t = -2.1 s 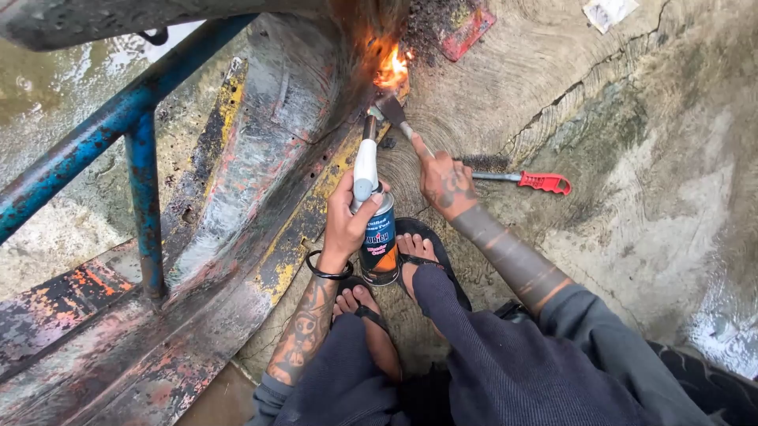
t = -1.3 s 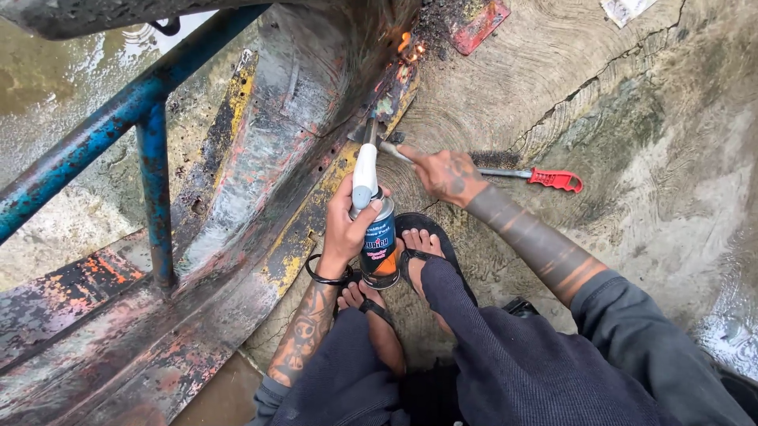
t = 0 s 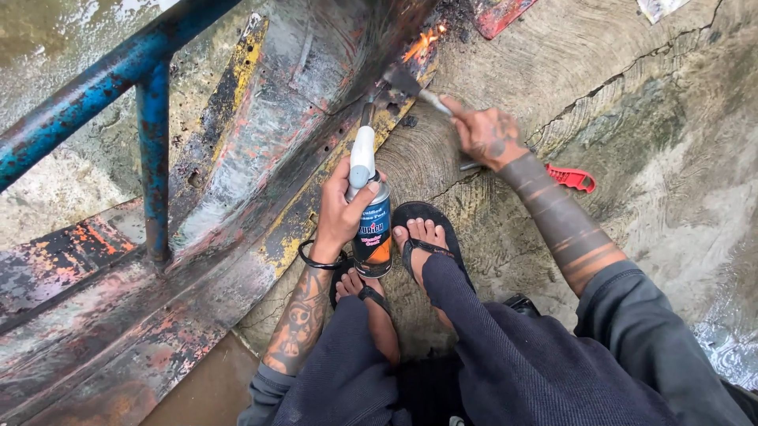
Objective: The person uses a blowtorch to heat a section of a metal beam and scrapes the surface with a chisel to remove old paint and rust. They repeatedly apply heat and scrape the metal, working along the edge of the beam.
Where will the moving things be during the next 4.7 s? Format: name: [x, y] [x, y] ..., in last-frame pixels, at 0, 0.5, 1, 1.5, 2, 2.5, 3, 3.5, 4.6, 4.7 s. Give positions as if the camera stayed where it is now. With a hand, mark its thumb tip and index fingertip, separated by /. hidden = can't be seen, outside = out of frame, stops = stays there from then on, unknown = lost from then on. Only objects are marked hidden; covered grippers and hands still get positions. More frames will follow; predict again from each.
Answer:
gas canister blowtorch with white head: [370, 206] [371, 206] [380, 197] [406, 200] [404, 198] [402, 202] [409, 216] [413, 219] [420, 196] [422, 197]
metal scraper chisel: [424, 95] [438, 75] [416, 99] [440, 73] [437, 88] [445, 81] [444, 68] [450, 63] [463, 61] [477, 59]
left hand: [379, 187]/[378, 165] [381, 184]/[378, 165] [391, 177]/[389, 154] [418, 189]/[411, 155] [418, 190]/[410, 157] [416, 194]/[409, 157] [426, 208]/[417, 171] [429, 210]/[419, 170] [436, 183]/[425, 147] [437, 183]/[424, 145]
right hand: [456, 125]/[444, 103] [469, 101]/[461, 83] [449, 126]/[437, 110] [474, 99]/[462, 81] [471, 114]/[456, 95] [478, 108]/[465, 89] [472, 94]/[465, 73] [477, 87]/[471, 66] [489, 95]/[487, 78] [502, 95]/[502, 83]

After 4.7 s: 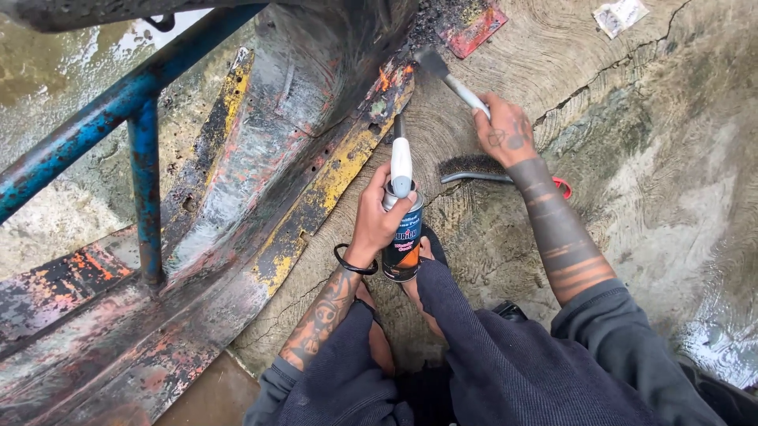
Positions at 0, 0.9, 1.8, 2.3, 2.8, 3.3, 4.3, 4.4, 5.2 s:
gas canister blowtorch with white head: [403, 211] [398, 210] [388, 220] [386, 225] [385, 224] [382, 222] [383, 219] [386, 219] [371, 228]
metal scraper chisel: [450, 80] [420, 135] [423, 125] [423, 118] [426, 106] [428, 90] [428, 86] [427, 90] [414, 125]
left hand: [415, 197]/[403, 162] [407, 195]/[401, 166] [395, 202]/[390, 175] [396, 208]/[394, 186] [397, 206]/[394, 179] [393, 206]/[391, 183] [395, 204]/[391, 172] [397, 203]/[393, 170] [379, 212]/[379, 184]
right hand: [476, 112]/[476, 101] [450, 177]/[462, 160] [429, 149]/[431, 122] [430, 140]/[429, 116] [433, 138]/[431, 110] [439, 120]/[434, 94] [441, 116]/[438, 94] [440, 122]/[435, 97] [424, 155]/[427, 148]

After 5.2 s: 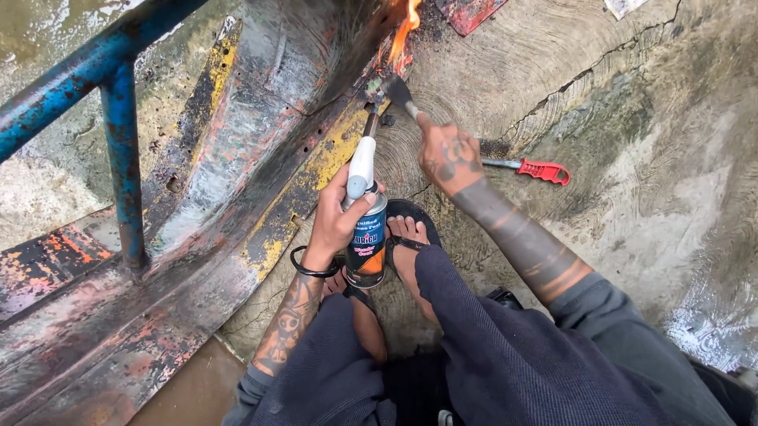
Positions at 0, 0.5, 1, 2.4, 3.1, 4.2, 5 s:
metal scraper chisel: [410, 106] [409, 107] [415, 112] [395, 89] [441, 41] [431, 59] [453, 35]
left hand: [373, 197]/[373, 168] [370, 200]/[369, 169] [363, 197]/[363, 168] [359, 204]/[358, 173] [365, 206]/[367, 181] [384, 188]/[379, 152] [386, 194]/[383, 161]
right hand: [420, 138]/[422, 131] [424, 141]/[426, 124] [428, 134]/[424, 120] [438, 105]/[423, 90] [474, 66]/[452, 40] [467, 72]/[448, 52] [475, 66]/[466, 49]

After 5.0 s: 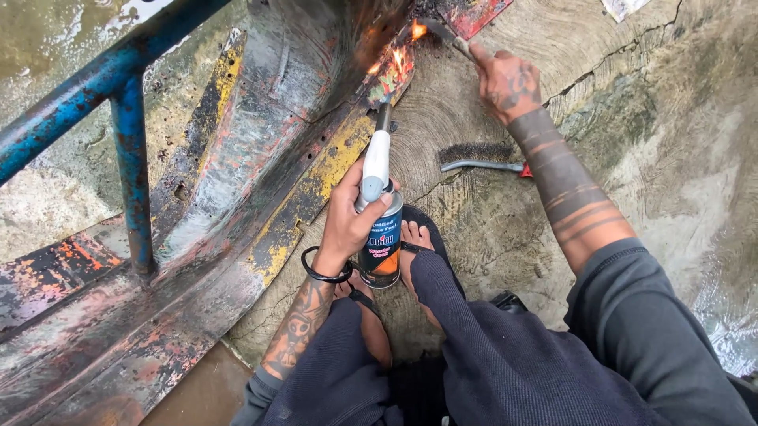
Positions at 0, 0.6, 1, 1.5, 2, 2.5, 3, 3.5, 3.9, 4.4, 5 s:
gas canister blowtorch with white head: [379, 211] [380, 216] [384, 230] [383, 231] [388, 221] [393, 202] [415, 193] [437, 163] [447, 159] [451, 160] [445, 163]
metal scraper chisel: [456, 41] [429, 70] [429, 66] [483, 56] [437, 67] [435, 63] [450, 63] [438, 63] [442, 55] [458, 39] [440, 47]
left hand: [391, 199]/[388, 167] [391, 201]/[390, 176] [398, 217]/[394, 183] [396, 217]/[393, 179] [401, 208]/[399, 171] [407, 189]/[396, 154] [431, 181]/[417, 140] [451, 147]/[433, 114] [460, 143]/[432, 107] [464, 144]/[438, 110] [456, 145]/[431, 113]
right hand: [479, 71]/[470, 55] [462, 91]/[446, 69] [459, 90]/[446, 68] [503, 79]/[498, 65] [468, 91]/[453, 67] [474, 91]/[452, 63] [481, 85]/[469, 64] [468, 84]/[453, 62] [472, 76]/[460, 53] [479, 58]/[472, 50] [466, 66]/[457, 45]

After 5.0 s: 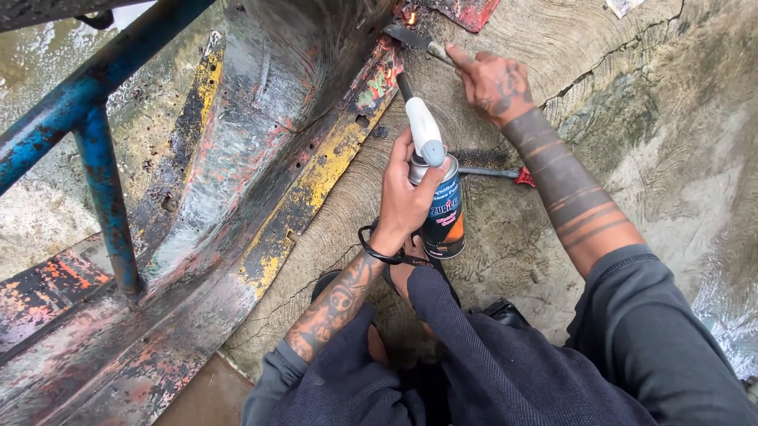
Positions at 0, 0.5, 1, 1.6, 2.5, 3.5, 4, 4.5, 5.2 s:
gas canister blowtorch with white head: [435, 179] [432, 183] [425, 185] [425, 187] [423, 189] [422, 191] [419, 191] [414, 193] [413, 182]
metal scraper chisel: [431, 47] [430, 50] [429, 62] [429, 65] [434, 57] [432, 52] [435, 49] [418, 65] [407, 83]
left hand: [446, 162]/[421, 125] [444, 167]/[418, 127] [436, 169]/[413, 131] [437, 174]/[413, 133] [434, 177]/[413, 139] [433, 180]/[410, 138] [429, 181]/[407, 139] [423, 179]/[407, 145] [418, 159]/[407, 135]
right hand: [459, 68]/[449, 45] [459, 75]/[447, 49] [460, 82]/[448, 64] [457, 86]/[448, 65] [459, 82]/[453, 65] [456, 74]/[450, 56] [456, 70]/[454, 60] [446, 85]/[436, 73] [434, 103]/[425, 83]

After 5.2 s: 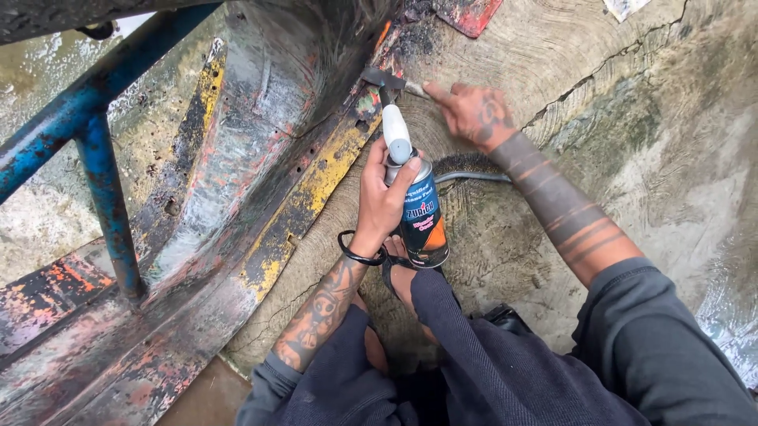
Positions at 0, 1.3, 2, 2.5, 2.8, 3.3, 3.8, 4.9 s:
gas canister blowtorch with white head: [412, 185] [370, 225] [376, 229] [381, 233] [378, 231] [373, 230] [369, 229] [361, 238]
metal scraper chisel: [407, 85] [442, 72] [564, 101] [564, 105] [564, 105] [557, 105] [585, 83] [397, 150]
wire brush with red handle: [493, 176] [493, 176] [493, 176] [518, 179] [629, 115] [612, 112] stops
left hand: [416, 162]/[405, 138] [373, 211]/[369, 179] [382, 216]/[380, 186] [391, 222]/[389, 187] [385, 215]/[385, 191] [382, 214]/[381, 193] [377, 211]/[378, 190] [370, 225]/[372, 198]
right hand: [434, 105]/[424, 85] [467, 85]/[463, 98] [584, 139]/[586, 123] [560, 199]/[564, 182] [638, 153]/[653, 150] [562, 152]/[583, 149] [598, 143]/[610, 136] [427, 182]/[417, 159]

